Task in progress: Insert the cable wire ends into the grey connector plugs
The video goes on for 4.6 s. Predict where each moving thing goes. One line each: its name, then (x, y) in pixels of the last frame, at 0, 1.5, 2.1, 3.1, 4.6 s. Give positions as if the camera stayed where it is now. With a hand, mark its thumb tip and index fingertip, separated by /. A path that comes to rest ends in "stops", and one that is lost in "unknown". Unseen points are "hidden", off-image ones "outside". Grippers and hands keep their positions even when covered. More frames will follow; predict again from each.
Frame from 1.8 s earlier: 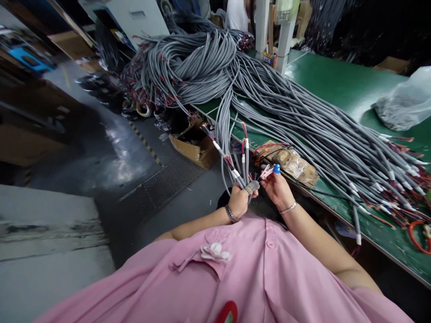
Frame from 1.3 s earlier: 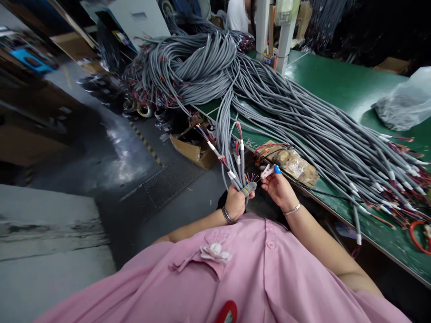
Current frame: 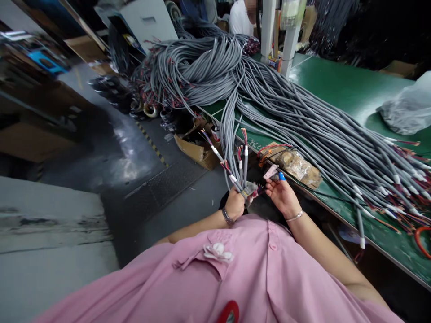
bunch of grey cables with coloured wire ends: (239, 177) (234, 185) (237, 185) stops
right hand: (280, 174)/(272, 177) (250, 202)/(252, 207) (263, 190)/(261, 191) (260, 188)/(257, 185) (260, 192)/(263, 194)

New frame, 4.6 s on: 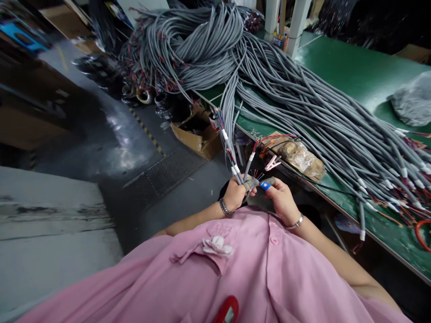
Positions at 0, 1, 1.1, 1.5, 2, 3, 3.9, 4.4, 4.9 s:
bunch of grey cables with coloured wire ends: (238, 173) (240, 173) (240, 172) (244, 166) (248, 161) (245, 164) stops
left hand: (258, 180)/(255, 184) (259, 182)/(256, 186) (259, 182)/(255, 186) (263, 182)/(257, 181) (265, 179)/(261, 179) (265, 178)/(261, 183) (265, 179)/(259, 184) (267, 176)/(261, 182) (263, 177)/(259, 182)
right hand: (262, 184)/(265, 186) (268, 181)/(269, 185) (276, 176)/(273, 181) (279, 163)/(270, 169) (282, 158)/(275, 163) (283, 160)/(273, 163) (284, 158)/(272, 165) (281, 156)/(271, 162) (288, 158)/(273, 163)

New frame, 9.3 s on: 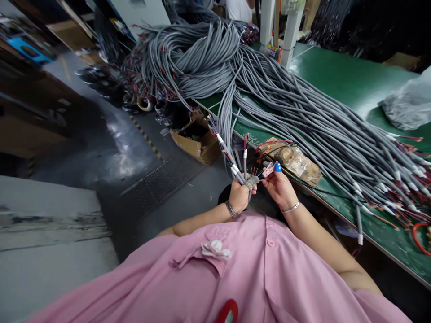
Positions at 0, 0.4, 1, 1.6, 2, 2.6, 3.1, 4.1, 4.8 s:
left hand: (257, 177)/(255, 181) (255, 184)/(252, 187) (261, 189)/(257, 195) (262, 194)/(259, 198) (256, 187)/(255, 190) (256, 185)/(254, 189) stops
right hand: (277, 165)/(268, 167) (267, 179)/(263, 184) (265, 182)/(263, 186) (257, 184)/(259, 188) (256, 183)/(257, 185) (257, 182)/(259, 185) (257, 184)/(259, 186) (256, 183)/(257, 186) (262, 181)/(262, 186)

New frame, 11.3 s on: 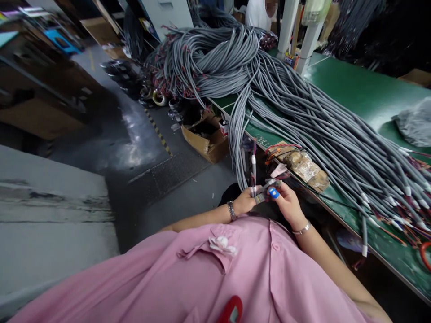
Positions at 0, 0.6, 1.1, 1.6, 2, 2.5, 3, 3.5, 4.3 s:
bunch of grey cables with coloured wire ends: (252, 186) (236, 188) (239, 192) (255, 184) (256, 187) (229, 177) (250, 182) stops
left hand: (270, 199)/(269, 198) (242, 187)/(247, 188) (254, 198)/(258, 189) unknown
right hand: (271, 191)/(270, 189) (292, 188)/(291, 191) (278, 189)/(277, 191) (259, 193)/(264, 192) (266, 193)/(266, 194) (278, 193)/(282, 197) (265, 194)/(264, 195) (267, 186)/(269, 189) (266, 183)/(268, 185)

